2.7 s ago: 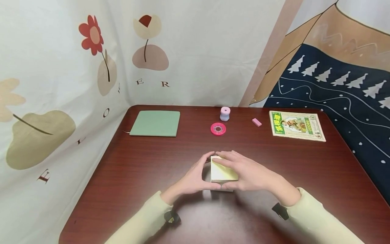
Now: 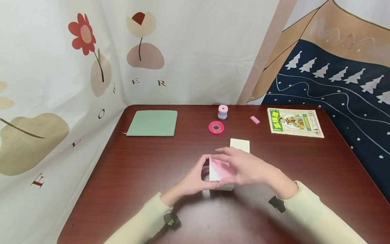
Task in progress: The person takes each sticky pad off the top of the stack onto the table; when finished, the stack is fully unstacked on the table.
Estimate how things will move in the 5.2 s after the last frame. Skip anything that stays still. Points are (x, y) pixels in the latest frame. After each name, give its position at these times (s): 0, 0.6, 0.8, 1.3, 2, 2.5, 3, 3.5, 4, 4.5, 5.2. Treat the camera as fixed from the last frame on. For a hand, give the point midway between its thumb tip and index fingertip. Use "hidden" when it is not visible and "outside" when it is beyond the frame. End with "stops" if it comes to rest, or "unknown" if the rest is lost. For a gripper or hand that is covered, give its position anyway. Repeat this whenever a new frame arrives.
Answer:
pink sticky pad: (222, 169) (222, 169) (226, 168) (259, 145) (261, 150) stops
pink sticky pad: hidden hidden hidden (222, 170) (222, 170) (222, 170) (222, 170) (221, 171) (241, 162) (286, 149) (284, 153)
right hand: (210, 171) (210, 174) (214, 171) (247, 146) (251, 152) (249, 146) (213, 170) (209, 175) (228, 164) (276, 151) (274, 156)

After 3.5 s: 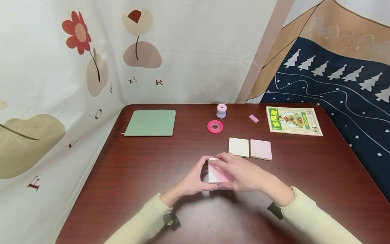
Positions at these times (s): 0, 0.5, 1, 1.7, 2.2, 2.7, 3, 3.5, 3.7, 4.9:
pink sticky pad: (221, 171) (240, 162) (285, 149) (283, 152) stops
yellow sticky pad: hidden (220, 172) (220, 172) (220, 172) (220, 172) (220, 172) (221, 171) (222, 172) (232, 164) (308, 155)
right hand: (208, 175) (227, 163) (275, 150) (273, 155) (261, 150) (211, 174) (207, 176) (210, 175) (220, 167) (297, 156)

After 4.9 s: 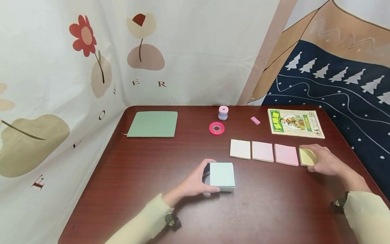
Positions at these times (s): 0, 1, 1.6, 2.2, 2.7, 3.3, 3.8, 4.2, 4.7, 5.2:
blue sticky pad: (222, 174) (222, 174) (222, 174) (238, 169) (286, 172) (289, 176) stops
right hand: (299, 158) (238, 162) (210, 178) (226, 171) (274, 174) (278, 179) (278, 177) (242, 177) (211, 180) (216, 178)

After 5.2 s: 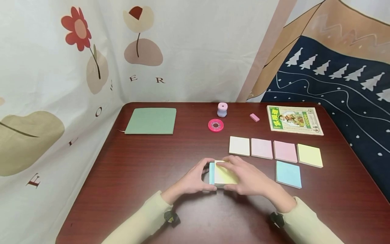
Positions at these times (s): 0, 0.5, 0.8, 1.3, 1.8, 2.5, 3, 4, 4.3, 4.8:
yellow sticky pad: (227, 172) (286, 167) (316, 176) stops
blue sticky pad: (212, 174) (212, 174) (212, 174) (212, 174) (212, 174) (212, 174) (221, 174) (260, 171) stops
right hand: (215, 176) (275, 170) (304, 179) (305, 183) (304, 179) (219, 180) (209, 178) (250, 175) (251, 174) (249, 172)

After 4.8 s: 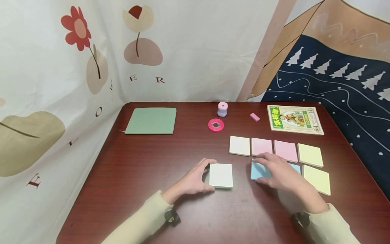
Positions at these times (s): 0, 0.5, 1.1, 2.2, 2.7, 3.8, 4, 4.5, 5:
light green sticky pad: (221, 175) (221, 175) (224, 174) (238, 122) (238, 125) stops
pink sticky pad: hidden hidden (217, 175) (217, 175) (217, 175) (220, 175) (224, 175) (232, 149) (215, 142)
right hand: (249, 171) (216, 183) (216, 181) (231, 125) (231, 125) (215, 183) (218, 182) (225, 155) (209, 147)

